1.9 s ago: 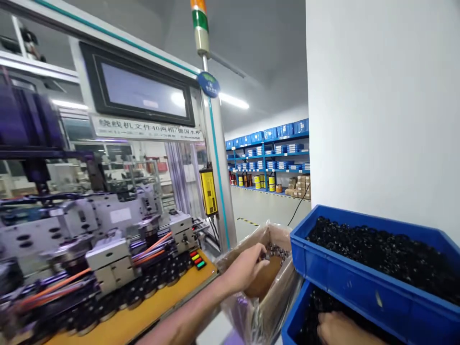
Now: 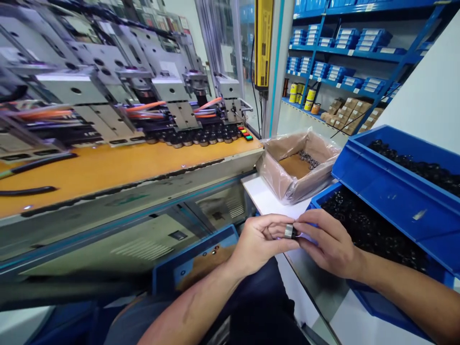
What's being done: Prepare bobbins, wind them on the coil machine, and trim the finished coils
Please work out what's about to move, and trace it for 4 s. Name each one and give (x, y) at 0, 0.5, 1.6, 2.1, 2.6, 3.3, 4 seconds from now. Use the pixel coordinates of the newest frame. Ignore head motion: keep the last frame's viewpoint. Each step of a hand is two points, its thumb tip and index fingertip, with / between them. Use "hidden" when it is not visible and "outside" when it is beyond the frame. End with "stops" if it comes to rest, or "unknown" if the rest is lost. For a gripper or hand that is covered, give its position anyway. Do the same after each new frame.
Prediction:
silver metal stator core: (289, 231) (291, 235) hidden (274, 226) (266, 220) (298, 232) (303, 234)
black plastic bobbin cap: (295, 233) (296, 237) hidden (270, 226) (262, 221) (293, 232) (300, 232)
right hand: (301, 239)/(292, 227) (303, 245)/(296, 234) (404, 154)/(392, 149) unknown

